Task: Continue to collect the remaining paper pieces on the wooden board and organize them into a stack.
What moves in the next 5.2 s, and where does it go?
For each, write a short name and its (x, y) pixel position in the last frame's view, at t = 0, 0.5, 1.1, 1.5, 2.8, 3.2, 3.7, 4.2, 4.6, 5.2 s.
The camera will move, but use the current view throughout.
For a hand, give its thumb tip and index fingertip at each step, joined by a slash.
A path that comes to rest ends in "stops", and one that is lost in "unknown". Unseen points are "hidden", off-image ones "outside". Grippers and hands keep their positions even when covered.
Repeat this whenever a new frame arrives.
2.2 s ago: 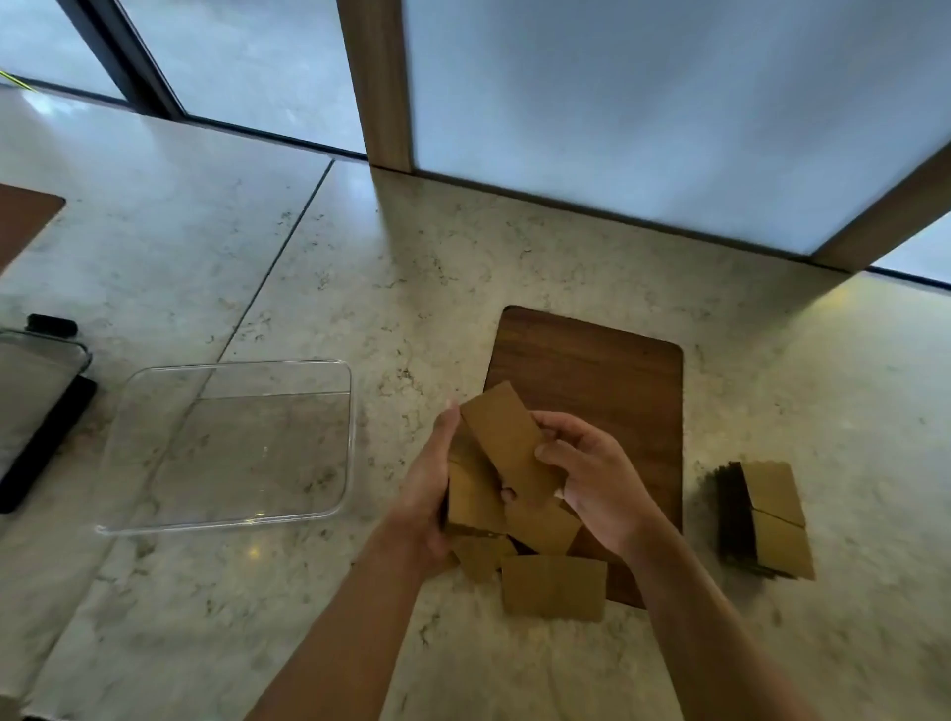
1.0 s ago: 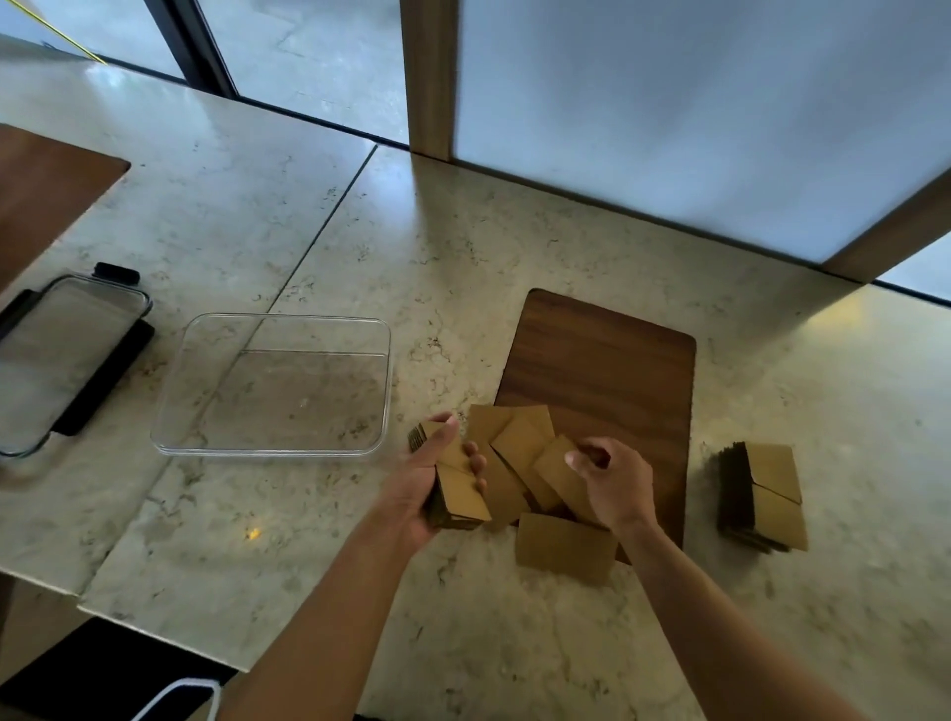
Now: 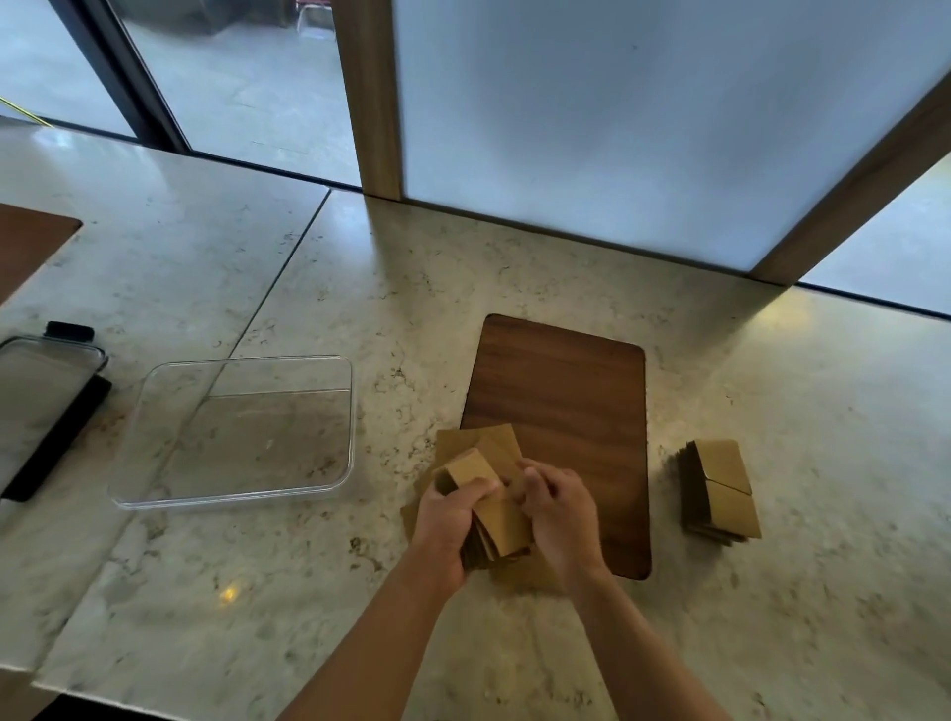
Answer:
stack of brown paper pieces: (478, 520) (435, 507) (425, 523) (423, 511) (394, 527) (437, 512) (382, 537) (443, 519) (441, 518) (445, 510)
brown paper piece: (502, 459) (535, 471) (426, 509) hidden hidden hidden hidden hidden hidden hidden
brown paper piece: (473, 442) (473, 442) (474, 447) (514, 451) hidden hidden hidden hidden hidden hidden
brown paper piece: (445, 489) (445, 489) (445, 489) (445, 489) (452, 488) (460, 476) hidden hidden hidden hidden
brown paper piece: hidden hidden hidden hidden (441, 518) (440, 517) (439, 517) (468, 505) (466, 506) (468, 495)
left hand: (496, 486)/(487, 467) (447, 462)/(435, 449) (451, 503)/(431, 467) (430, 458)/(431, 459) (410, 476)/(394, 465) (468, 471)/(457, 461) (414, 515)/(384, 466) (470, 483)/(453, 457) (468, 489)/(455, 459) (466, 482)/(447, 449)
right hand: (528, 467)/(513, 462) (533, 476)/(540, 484) (494, 448)/(490, 412) (535, 435)/(525, 427) (467, 494)/(488, 477) (496, 465)/(484, 473) (449, 528)/(428, 478) (488, 480)/(485, 491) (498, 520)/(506, 525) (501, 502)/(501, 520)

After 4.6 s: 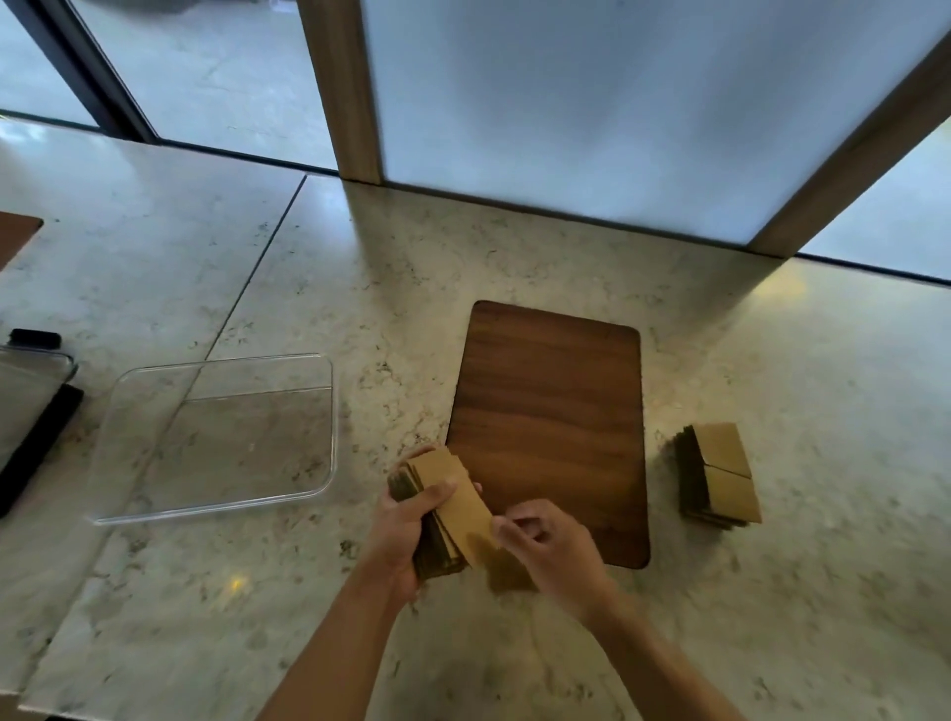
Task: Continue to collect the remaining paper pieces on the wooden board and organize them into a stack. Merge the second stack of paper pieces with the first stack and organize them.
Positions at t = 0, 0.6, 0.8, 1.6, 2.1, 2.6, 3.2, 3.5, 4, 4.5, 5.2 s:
stack of brown paper pieces: (432, 517) (435, 510) (439, 517) (440, 520) (492, 507) (579, 396) (562, 413) (557, 421) (544, 417) (781, 452) (759, 458)
brown paper piece: (458, 504) (459, 492) (502, 464) hidden hidden hidden hidden hidden hidden hidden hidden
brown paper piece: (513, 574) (513, 574) (513, 574) (559, 539) (512, 483) hidden hidden hidden hidden hidden hidden
left hand: (458, 487)/(445, 455) (456, 481)/(436, 446) (449, 476)/(446, 456) (453, 482)/(450, 457) (514, 493)/(508, 464) (553, 397)/(532, 359) (523, 382)/(529, 387) (524, 390)/(530, 381) (525, 390)/(539, 391) (642, 413)/(637, 413) (696, 419)/(722, 435)
right hand: (491, 518)/(500, 521) (494, 498)/(494, 517) (537, 441)/(528, 443) (551, 531)/(563, 516) (526, 471)/(527, 462) (595, 425)/(602, 395) (598, 393)/(596, 389) (591, 400)/(575, 397) (548, 435)/(546, 402) (805, 447)/(779, 443) (776, 440)/(741, 443)

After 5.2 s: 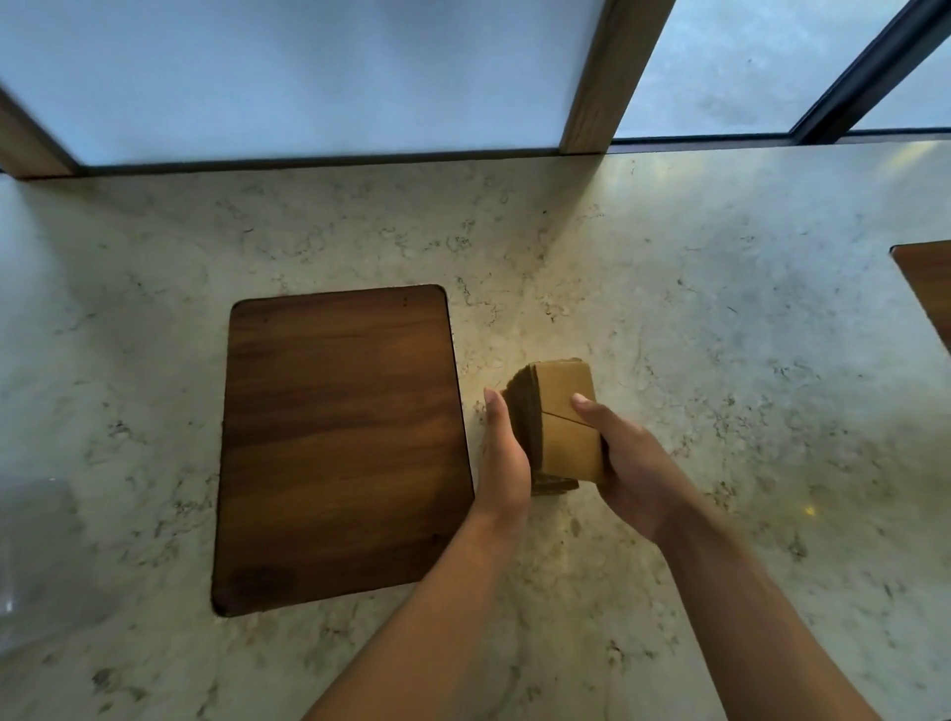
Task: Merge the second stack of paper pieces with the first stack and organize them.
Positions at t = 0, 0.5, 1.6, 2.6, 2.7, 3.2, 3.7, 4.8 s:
stack of brown paper pieces: (562, 419) (547, 429) (510, 440) (289, 451) (289, 453) (340, 458) (331, 463) (298, 462)
thick stack of brown paper pieces: (532, 453) (530, 451) (515, 451) (289, 430) (288, 432) (340, 436) (331, 438) (294, 442)
left hand: (493, 391)/(537, 393) (508, 406)/(482, 389) (486, 394)/(498, 410) (275, 454)/(263, 387) (273, 455)/(267, 390) (300, 427)/(298, 403) (288, 427)/(293, 389) (240, 438)/(274, 386)
right hand: (572, 396)/(546, 404) (563, 408)/(538, 419) (489, 439)/(503, 452) (309, 516)/(290, 377) (306, 515)/(287, 378) (403, 438)/(416, 378) (366, 428)/(373, 375) (314, 518)/(295, 391)

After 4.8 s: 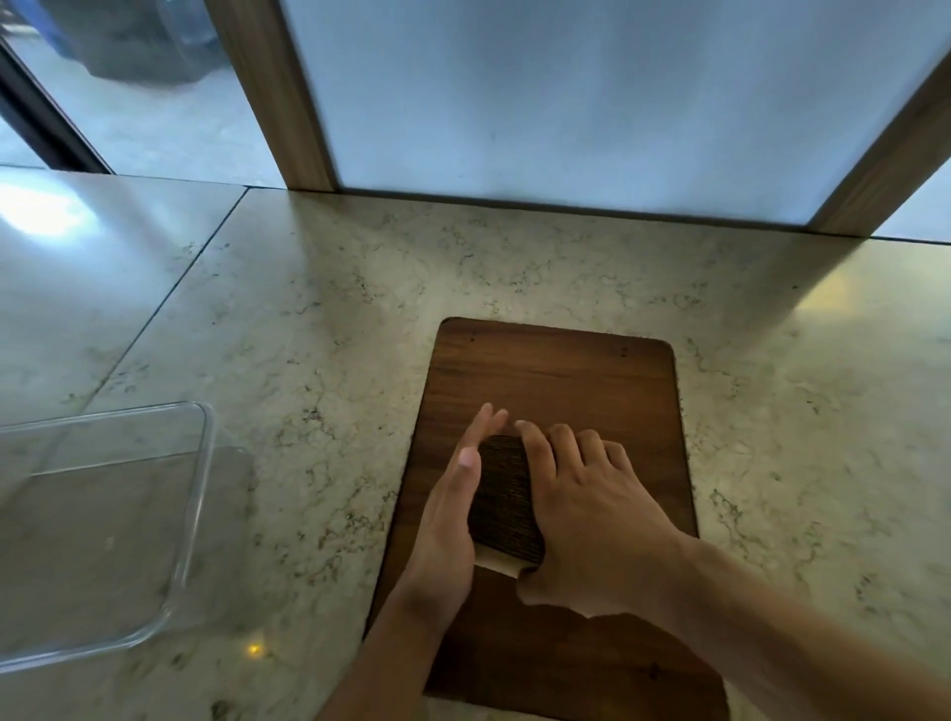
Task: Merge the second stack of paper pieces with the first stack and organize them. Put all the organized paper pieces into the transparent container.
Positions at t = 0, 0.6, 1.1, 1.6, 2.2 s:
stack of brown paper pieces: (508, 502) (512, 502) (437, 479) (49, 502) outside
thick stack of brown paper pieces: (507, 476) (511, 476) (452, 498) (59, 534) outside
left hand: (474, 449)/(493, 403) (504, 436)/(498, 395) (426, 424)/(423, 403) (12, 436)/(80, 406) outside
right hand: (504, 583)/(512, 416) (506, 572)/(512, 428) (377, 501)/(455, 442) outside/(103, 489) outside

